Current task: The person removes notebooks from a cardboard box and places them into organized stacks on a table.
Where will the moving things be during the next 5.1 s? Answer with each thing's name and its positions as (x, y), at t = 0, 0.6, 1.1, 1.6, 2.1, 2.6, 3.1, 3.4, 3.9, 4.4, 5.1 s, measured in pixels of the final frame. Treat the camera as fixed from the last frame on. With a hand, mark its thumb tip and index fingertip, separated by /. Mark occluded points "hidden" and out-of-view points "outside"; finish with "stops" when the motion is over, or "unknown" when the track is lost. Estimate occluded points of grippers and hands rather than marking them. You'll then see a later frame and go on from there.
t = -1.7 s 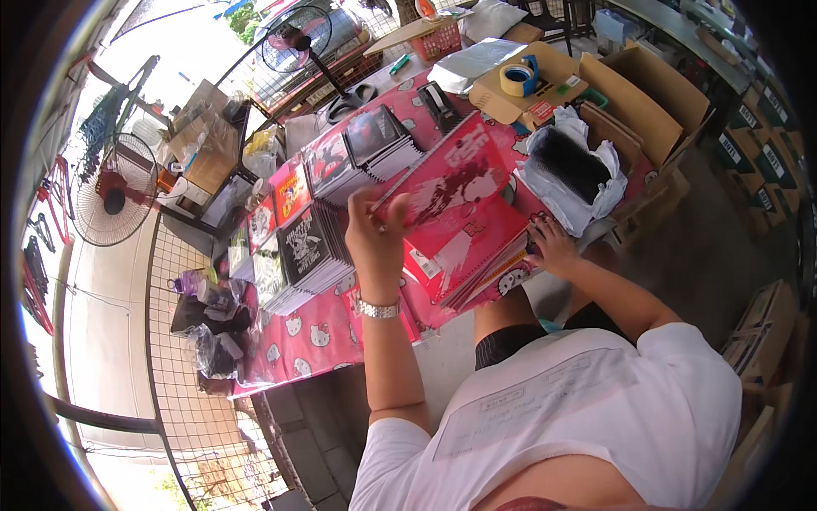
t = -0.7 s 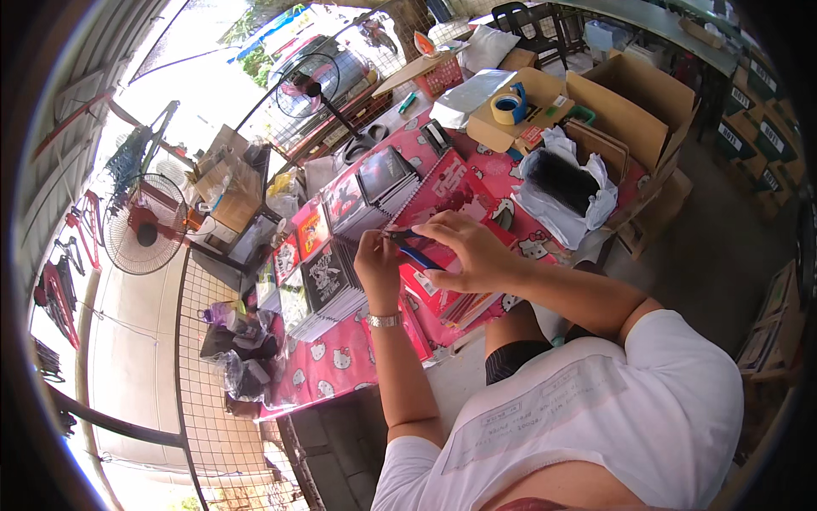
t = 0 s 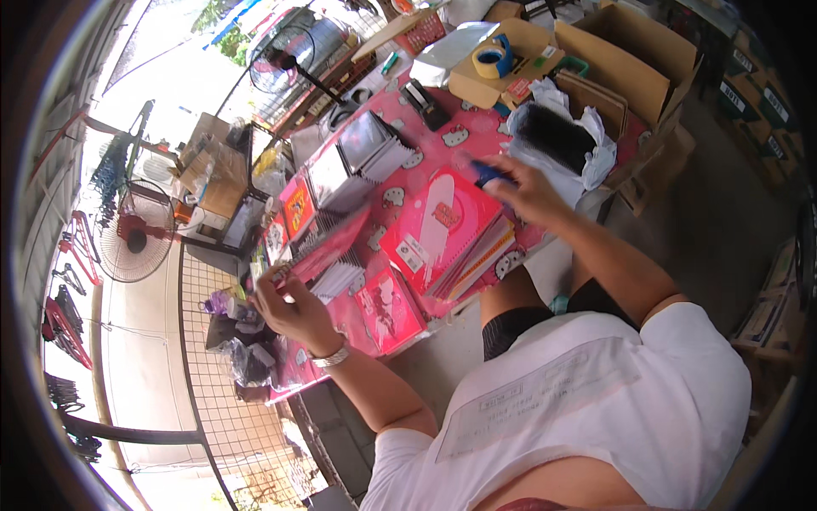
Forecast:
pink tennis-cover notebook: (325, 249) (418, 310) stops
pink tennis-cover notebook: (440, 230) (454, 215) (442, 204) (403, 216) (401, 214) (415, 188) (417, 198) (414, 200) (429, 206) (406, 211) (420, 204)
blue-handled pliers: (488, 174) (524, 218) stops
dark green rubber pad: (492, 181) (492, 181) (492, 181) (492, 181) (492, 181) (492, 181) (492, 181) (492, 181) (492, 181) (475, 156) (457, 148)
black spiral binding coil: hidden hidden hidden (498, 199) (502, 201) (499, 188) (500, 196) (499, 198) (498, 202) (489, 196) (518, 193)
left hand: (292, 270)/(288, 259) (409, 236)/(403, 220) (430, 233)/(436, 206) (432, 191)/(426, 178) (434, 182)/(426, 180) (428, 168)/(422, 164) (434, 183)/(429, 176) (437, 183)/(435, 163) (427, 194)/(428, 181) (440, 204)/(420, 188) (449, 202)/(428, 187)
right hand: (492, 190)/(488, 167) (551, 154)/(552, 151) (502, 126)/(492, 118) (467, 173)/(444, 166) (465, 164)/(446, 158) (459, 148)/(439, 146) (466, 168)/(444, 166) (459, 176)/(443, 157) (465, 157)/(459, 145) (472, 159)/(470, 152) (478, 158)/(474, 148)

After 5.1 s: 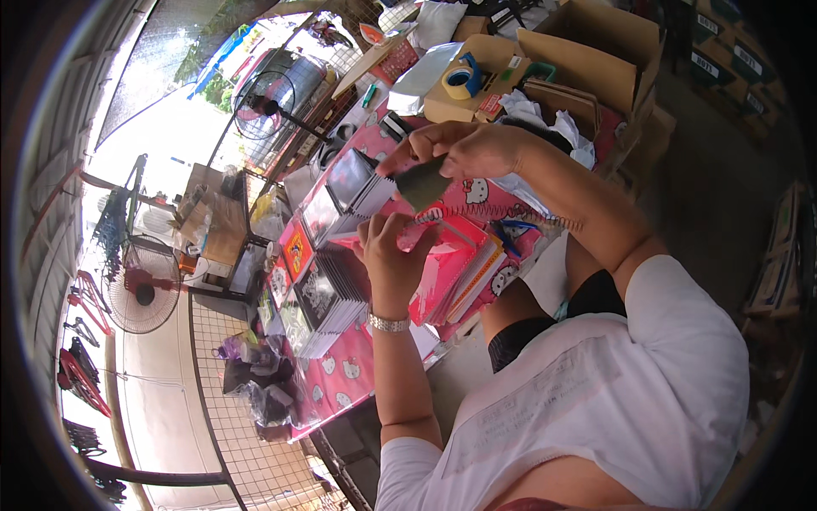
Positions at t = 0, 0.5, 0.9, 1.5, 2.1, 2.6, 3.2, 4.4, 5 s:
pink tennis-cover notebook: (398, 240) (395, 241) (400, 243) (413, 234) (412, 230) (420, 229) (423, 226) (398, 227) (399, 222)
blue-handled pliers: (511, 234) (511, 234) (511, 234) (511, 234) (511, 234) (511, 234) (511, 234) (499, 238) (382, 275)
dark green rubber pad: (423, 184) (409, 195) (408, 202) (394, 186) (380, 184) (376, 196) (366, 201) (475, 201) (475, 201)
black spiral binding coil: (498, 212) (485, 210) (472, 217) (440, 196) (418, 194) (422, 193) (415, 202) (371, 203) (381, 197)
left hand: (433, 230)/(410, 220) (439, 229)/(400, 214) (398, 238)/(377, 222) (398, 233)/(380, 224) (379, 235)/(358, 235) (388, 233)/(368, 233) (379, 240)/(365, 234) (354, 250)/(351, 250) (354, 246)/(362, 249)
right hand: (449, 187)/(445, 178) (430, 197)/(413, 190) (434, 206)/(418, 200) (421, 198)/(402, 191) (409, 195)/(389, 189) (407, 200)/(389, 197) (396, 207)/(378, 204) (506, 245)/(499, 217) (415, 282)/(389, 238)

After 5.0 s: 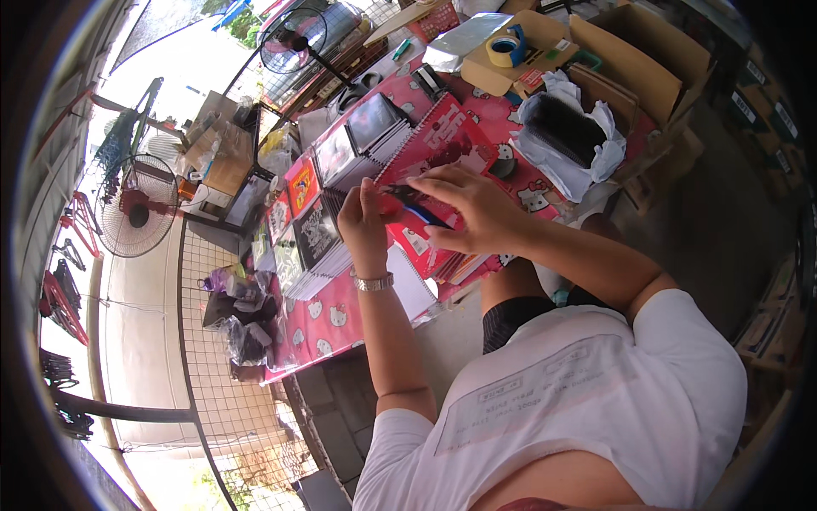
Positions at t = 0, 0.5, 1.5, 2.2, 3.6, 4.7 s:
pink tennis-cover notebook: (437, 160) (420, 169) (309, 255) (438, 282) stops
pink tennis-cover notebook: (431, 245) (431, 245) (431, 245) (431, 245) (423, 193) (415, 202)
blue-handled pliers: (415, 207) (401, 217) (428, 338) (535, 200) (564, 189) (564, 189)
left hand: (373, 183)/(380, 188) (377, 199)/(378, 190) (287, 307)/(286, 306) (401, 249)/(392, 243) (450, 181)/(442, 169) (445, 184)/(442, 167)
right hand: (434, 229)/(416, 177) (417, 238)/(400, 195) (437, 348)/(430, 332) (533, 211)/(545, 198) (478, 162)/(455, 152) (453, 176)/(437, 154)

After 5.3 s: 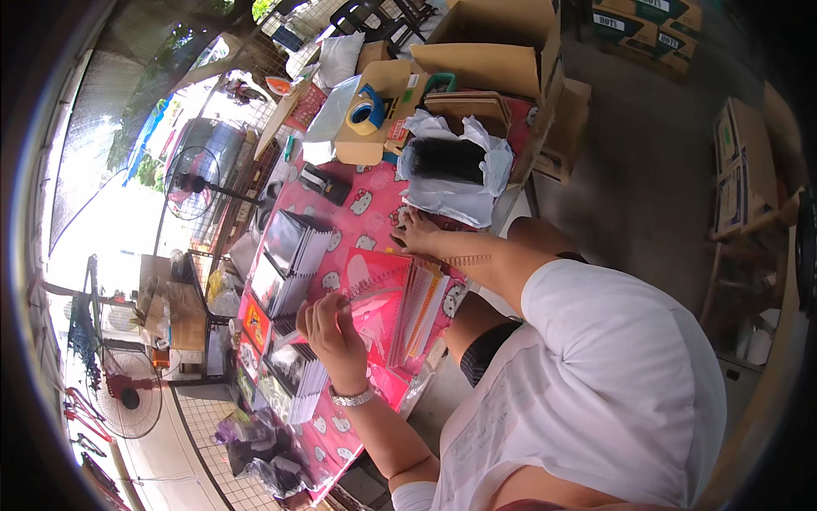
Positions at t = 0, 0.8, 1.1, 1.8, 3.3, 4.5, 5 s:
pink tennis-cover notebook: (334, 319) (341, 304) (342, 302) (355, 297) (363, 286) (329, 283) (328, 281)
blue-handled pliers: (419, 271) (419, 271) (419, 271) (419, 271) (419, 271) hidden (331, 324)
dark green rubber pad: (401, 236) (328, 265) (338, 271) (310, 283) (290, 279) (408, 240) (405, 240)
black spiral binding coil: (415, 264) (413, 251) (400, 252) (373, 256) (363, 257) (294, 283) (296, 275)
left hand: (346, 302)/(339, 296) (365, 292)/(339, 288) (367, 289)/(336, 288) (341, 309)/(318, 308) (321, 308)/(309, 308) (291, 326)/(299, 330) (293, 324)/(299, 322)
right hand: (398, 251)/(391, 226) (338, 224)/(296, 249) (336, 247)/(309, 267) (313, 268)/(286, 289) (302, 277)/(281, 296) (422, 255)/(414, 235) (382, 311)/(347, 275)

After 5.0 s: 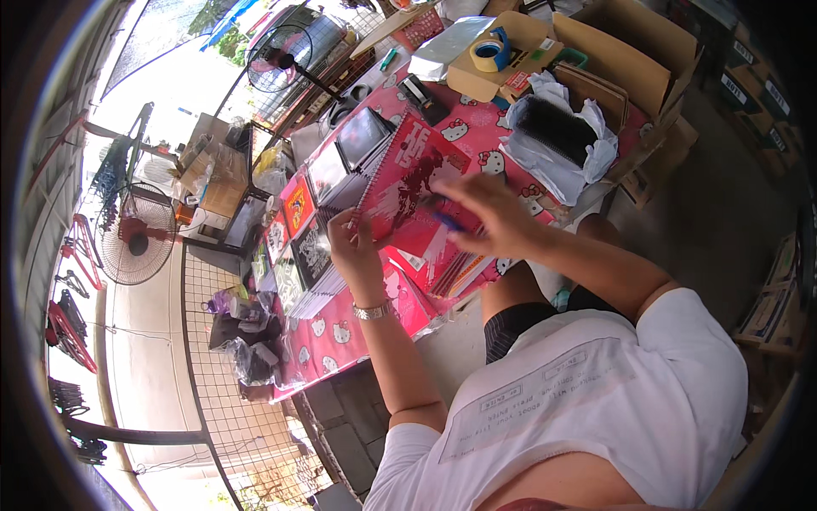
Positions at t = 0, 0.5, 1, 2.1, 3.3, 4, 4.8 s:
pink tennis-cover notebook: (411, 185) (414, 176) (341, 305) (446, 292) stops
pink tennis-cover notebook: (434, 259) (434, 259) (434, 259) (455, 220) (414, 207) stops
blue-handled pliers: (442, 216) (392, 237) (516, 191) (552, 209) stops
left hand: (356, 212)/(361, 214) (366, 228)/(365, 219) (305, 271)/(310, 270) (471, 252)/(479, 235) (433, 192)/(426, 182) stops
right hand: (456, 235)/(441, 184) (406, 253)/(389, 222) (516, 202)/(516, 184) (553, 143)/(554, 143) (506, 141)/(500, 137) (469, 175)/(444, 171) (468, 176)/(451, 175)

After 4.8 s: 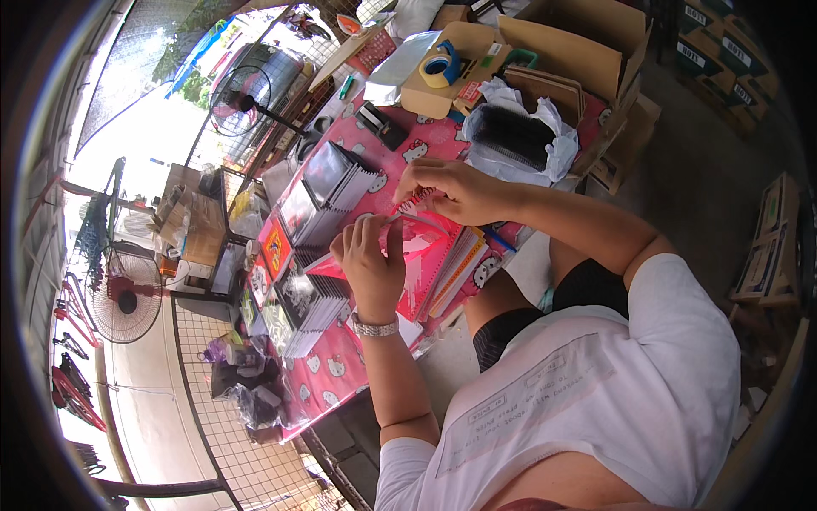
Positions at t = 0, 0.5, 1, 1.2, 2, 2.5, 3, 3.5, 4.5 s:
pink tennis-cover notebook: (377, 249) (378, 251) (375, 258) (371, 259) (377, 246) (377, 242) (377, 239) (388, 231) (395, 232)
dark green rubber pad: (454, 199) (454, 199) (454, 199) (447, 209) (395, 197) (384, 200) (369, 208) (371, 208) (338, 209)
black spiral binding coil: (447, 210) (452, 219) (456, 228) (429, 206) (463, 197) (455, 195) (445, 199) (424, 192) (401, 196)
left hand: (395, 223)/(385, 218) (399, 225)/(387, 210) (392, 238)/(387, 225) (387, 243)/(383, 237) (400, 233)/(378, 226) (404, 234)/(375, 225) (406, 234)/(355, 214) (372, 237)/(348, 232) (348, 248)/(332, 246)
right hand: (422, 204)/(405, 206) (418, 219)/(404, 203) (418, 165)/(407, 162) (444, 222)/(443, 211) (411, 192)/(397, 188) (402, 190)/(389, 191) (387, 187)/(372, 196) (382, 197)/(371, 202) (352, 187)/(340, 200)

